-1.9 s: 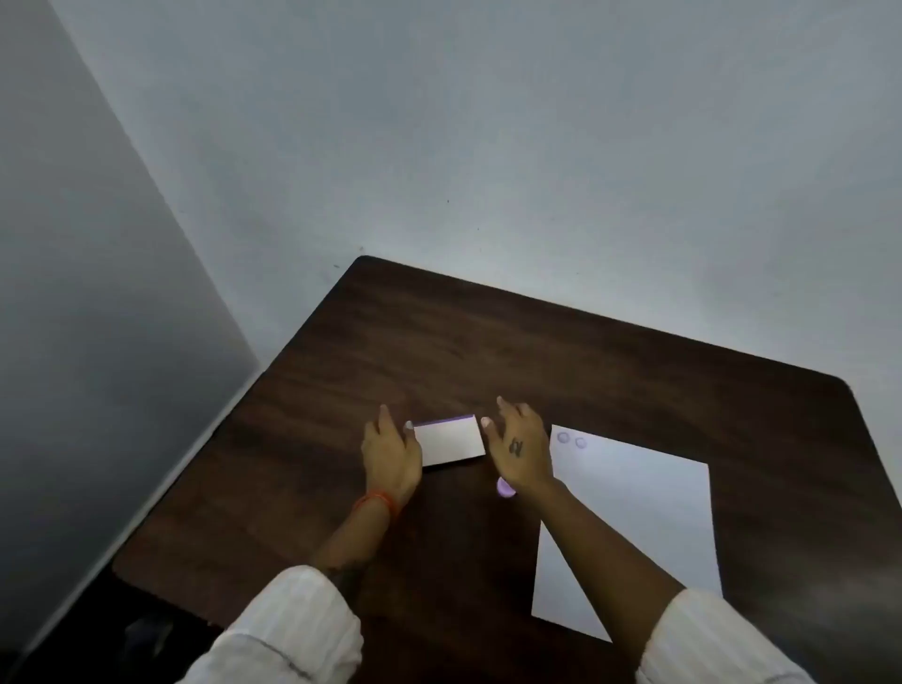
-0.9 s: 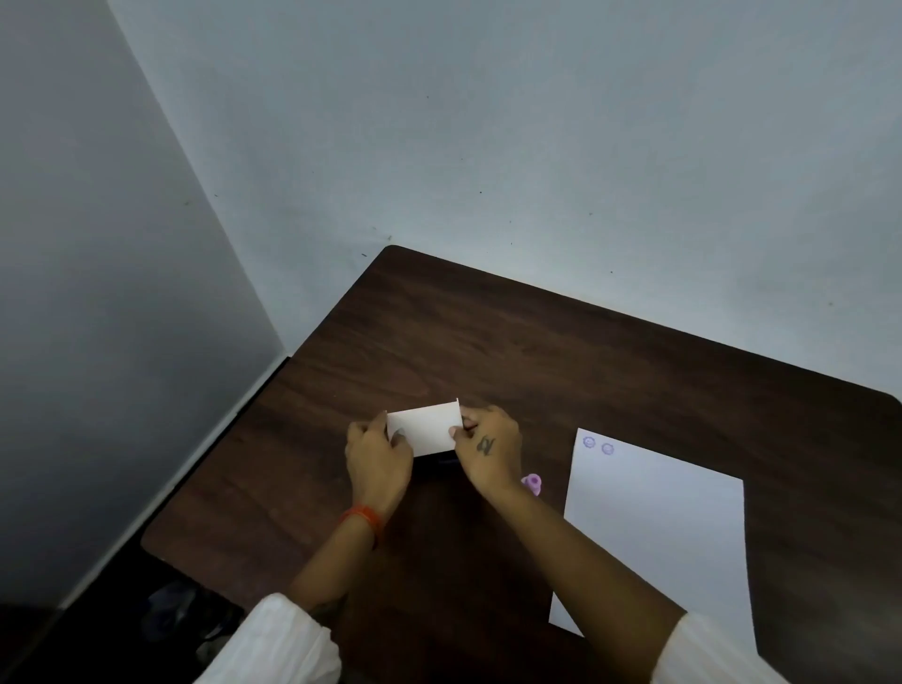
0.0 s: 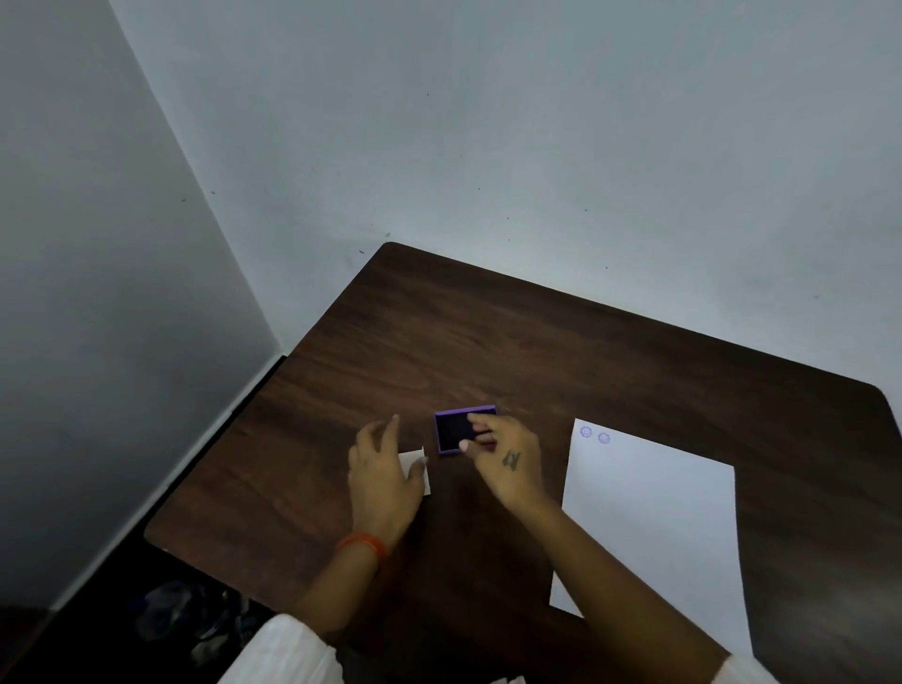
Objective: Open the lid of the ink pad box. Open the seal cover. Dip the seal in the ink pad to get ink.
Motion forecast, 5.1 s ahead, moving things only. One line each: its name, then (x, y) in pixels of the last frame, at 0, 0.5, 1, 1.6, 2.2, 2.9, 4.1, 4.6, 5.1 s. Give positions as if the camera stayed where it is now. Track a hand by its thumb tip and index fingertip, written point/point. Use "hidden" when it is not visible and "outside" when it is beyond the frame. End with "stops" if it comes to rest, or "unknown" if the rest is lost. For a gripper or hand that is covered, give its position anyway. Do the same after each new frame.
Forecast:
white ink pad lid: (413, 467) (376, 474) stops
small purple seal stamp: (531, 471) (533, 469) (545, 462) (550, 463) (551, 464) (557, 456) (450, 434) (449, 419) (445, 423)
left hand: (422, 455)/(393, 411) (520, 489)/(524, 456) (535, 477)/(537, 458) (542, 472)/(543, 456) (530, 490)/(529, 471) (489, 476)/(478, 440) (451, 451)/(433, 403) stops
right hand: (464, 444)/(471, 413) (521, 459)/(527, 466) (532, 465)/(533, 464) (534, 456)/(538, 454) (557, 470)/(549, 458) (561, 470)/(553, 454) (455, 432)/(443, 416) (461, 415)/(457, 418) (457, 426)/(445, 410)

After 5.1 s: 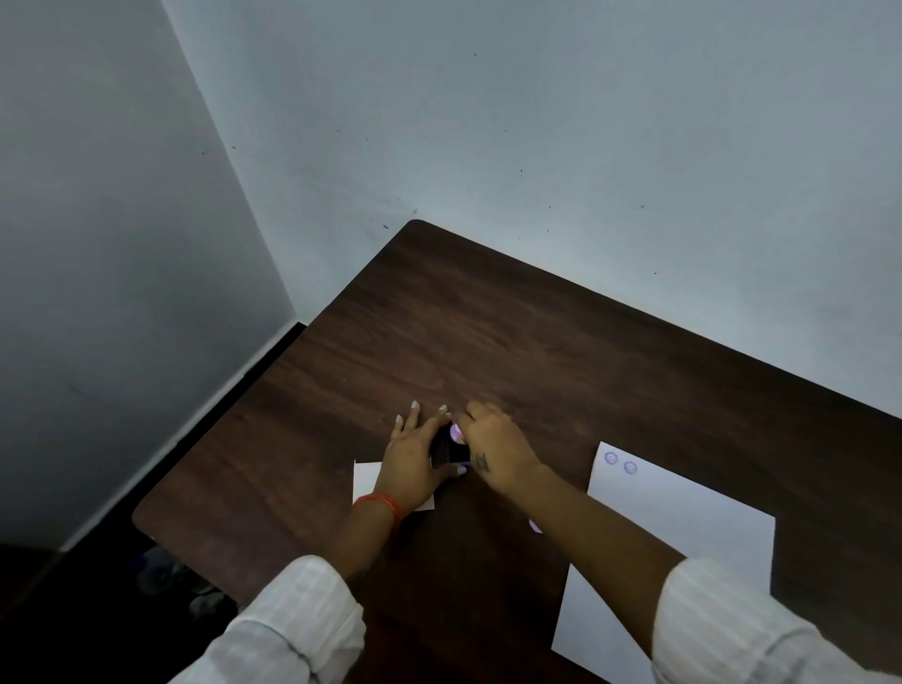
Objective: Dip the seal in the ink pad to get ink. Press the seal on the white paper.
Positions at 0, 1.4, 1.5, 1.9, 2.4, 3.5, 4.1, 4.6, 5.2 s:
small purple seal stamp: (458, 433) (478, 442) (476, 449) (475, 449) (496, 450) (573, 436) (704, 500) (675, 472) (657, 473)
left hand: (463, 461)/(449, 406) (462, 461)/(449, 406) (462, 462)/(449, 407) (461, 462)/(449, 408) (462, 462)/(449, 407) (465, 463)/(447, 401) (617, 493)/(618, 431) (618, 501)/(621, 441) (617, 504)/(627, 443)
right hand: (470, 437)/(460, 418) (485, 436)/(479, 435) (479, 446)/(470, 434) (481, 444)/(472, 435) (498, 448)/(490, 439) (575, 446)/(567, 431) (711, 510)/(690, 491) (668, 464)/(662, 474) (652, 463)/(659, 464)

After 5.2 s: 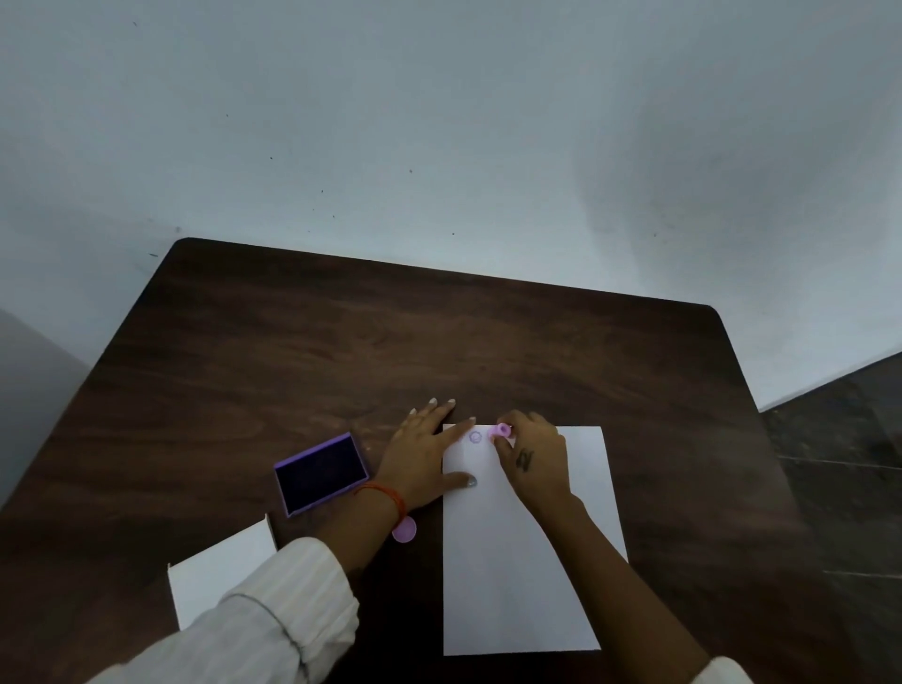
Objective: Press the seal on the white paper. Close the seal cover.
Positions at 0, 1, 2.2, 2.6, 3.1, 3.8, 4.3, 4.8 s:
small purple seal stamp: (500, 432) (492, 435) (503, 474) (479, 503) (424, 524) (414, 544) (419, 553) (415, 516)
round purple seal cap: (404, 529) (404, 529) (404, 529) (402, 521) (401, 527) (398, 548) (402, 555) (399, 521)
left hand: (474, 475)/(471, 412) (474, 475)/(471, 414) (430, 529)/(414, 468) (411, 530)/(406, 500) (410, 529)/(411, 500) (406, 558)/(408, 543) (413, 564)/(412, 546) (395, 557)/(369, 490)
right hand: (492, 425)/(502, 421) (489, 435)/(496, 430) (505, 478)/(490, 476) (484, 505)/(469, 504) (417, 515)/(418, 507) (405, 529)/(408, 527) (404, 547)/(408, 532) (397, 518)/(401, 511)

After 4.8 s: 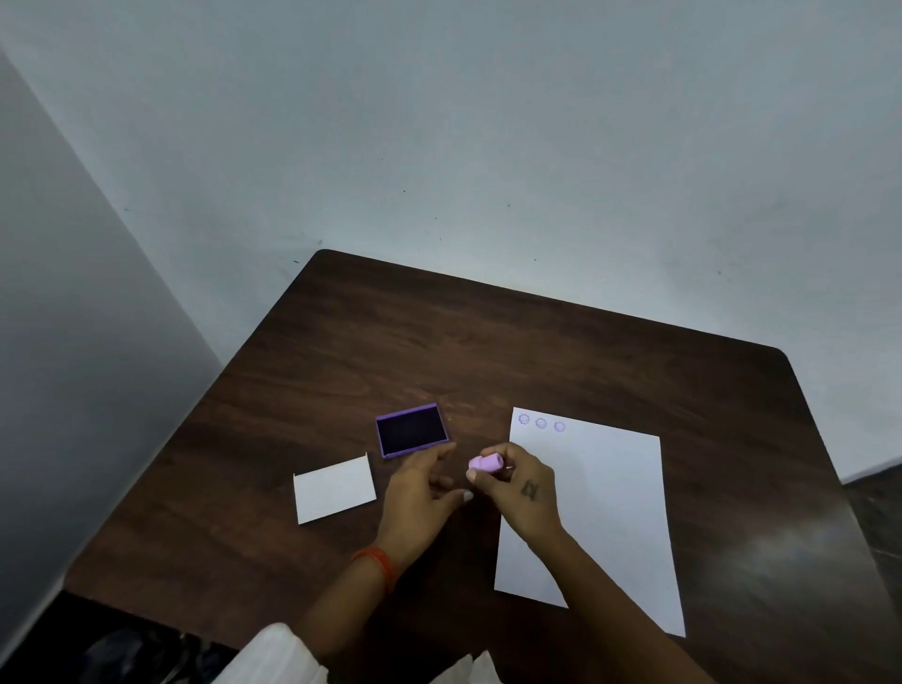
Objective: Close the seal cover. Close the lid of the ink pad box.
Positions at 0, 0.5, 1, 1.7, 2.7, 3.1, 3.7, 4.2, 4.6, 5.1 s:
white ink pad lid: (334, 489) (334, 489) (334, 487) (380, 439) (414, 438) (415, 437) (414, 439) (414, 436) stops
left hand: (470, 492)/(453, 438) (440, 493)/(423, 447) (319, 500)/(284, 472) (361, 452)/(340, 435) (399, 452)/(377, 431) (397, 450)/(377, 430) (387, 450)/(377, 430) (382, 447)/(376, 430) (382, 448)/(376, 431) (382, 441)/(374, 429)
right hand: (473, 464)/(476, 460) (461, 466)/(478, 455) (362, 493)/(374, 459) (413, 440)/(415, 424) (437, 433)/(446, 421) (440, 431)/(447, 422) (441, 433)/(448, 427) (440, 427)/(445, 417) stops

